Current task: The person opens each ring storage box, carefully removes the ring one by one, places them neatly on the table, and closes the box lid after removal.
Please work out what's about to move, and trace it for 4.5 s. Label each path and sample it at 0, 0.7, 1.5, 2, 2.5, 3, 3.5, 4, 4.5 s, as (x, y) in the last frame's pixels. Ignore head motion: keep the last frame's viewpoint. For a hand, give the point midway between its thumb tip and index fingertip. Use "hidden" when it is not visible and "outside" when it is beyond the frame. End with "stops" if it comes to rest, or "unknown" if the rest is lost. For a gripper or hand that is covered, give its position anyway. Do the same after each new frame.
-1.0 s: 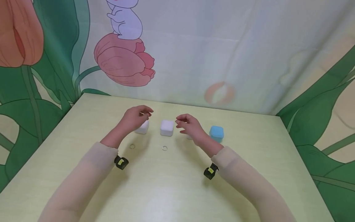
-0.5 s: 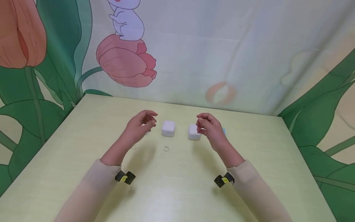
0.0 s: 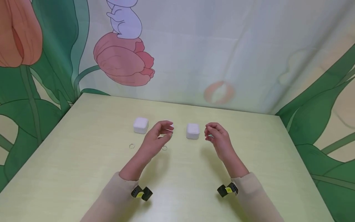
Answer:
left hand: (169, 127) (181, 132) (181, 129) stops
right hand: (199, 125) (198, 126) (194, 128) (193, 127) (192, 126) stops

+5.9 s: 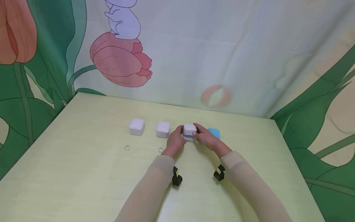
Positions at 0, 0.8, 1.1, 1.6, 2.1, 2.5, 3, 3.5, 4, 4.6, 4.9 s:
right hand: (188, 126) (188, 123) (188, 122) (186, 122) (189, 121) (189, 122) (190, 123) (195, 120) (191, 130) (187, 132) (187, 132)

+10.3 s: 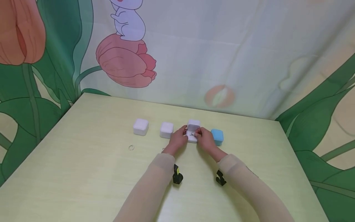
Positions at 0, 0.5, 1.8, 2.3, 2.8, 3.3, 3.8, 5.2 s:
silver ring: (193, 134) (193, 133) (193, 131) (194, 129) (197, 130) (200, 133) (197, 140) (192, 153)
right hand: (190, 131) (190, 131) (190, 130) (191, 127) (193, 127) (195, 131) (193, 138) (189, 148)

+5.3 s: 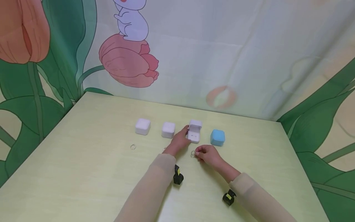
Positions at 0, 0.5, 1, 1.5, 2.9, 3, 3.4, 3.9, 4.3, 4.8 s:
right hand: (190, 149) (189, 149) (188, 149) (188, 150) (189, 150) (189, 149) (189, 149) (189, 149) (190, 147) (194, 138)

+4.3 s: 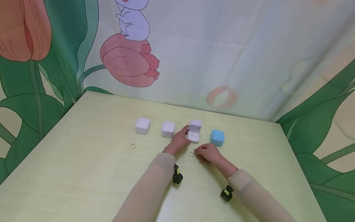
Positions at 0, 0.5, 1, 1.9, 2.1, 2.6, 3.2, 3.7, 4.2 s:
right hand: (189, 147) (194, 139) (196, 130) (194, 121) (194, 122) (193, 122) (193, 124) (193, 127) (193, 130)

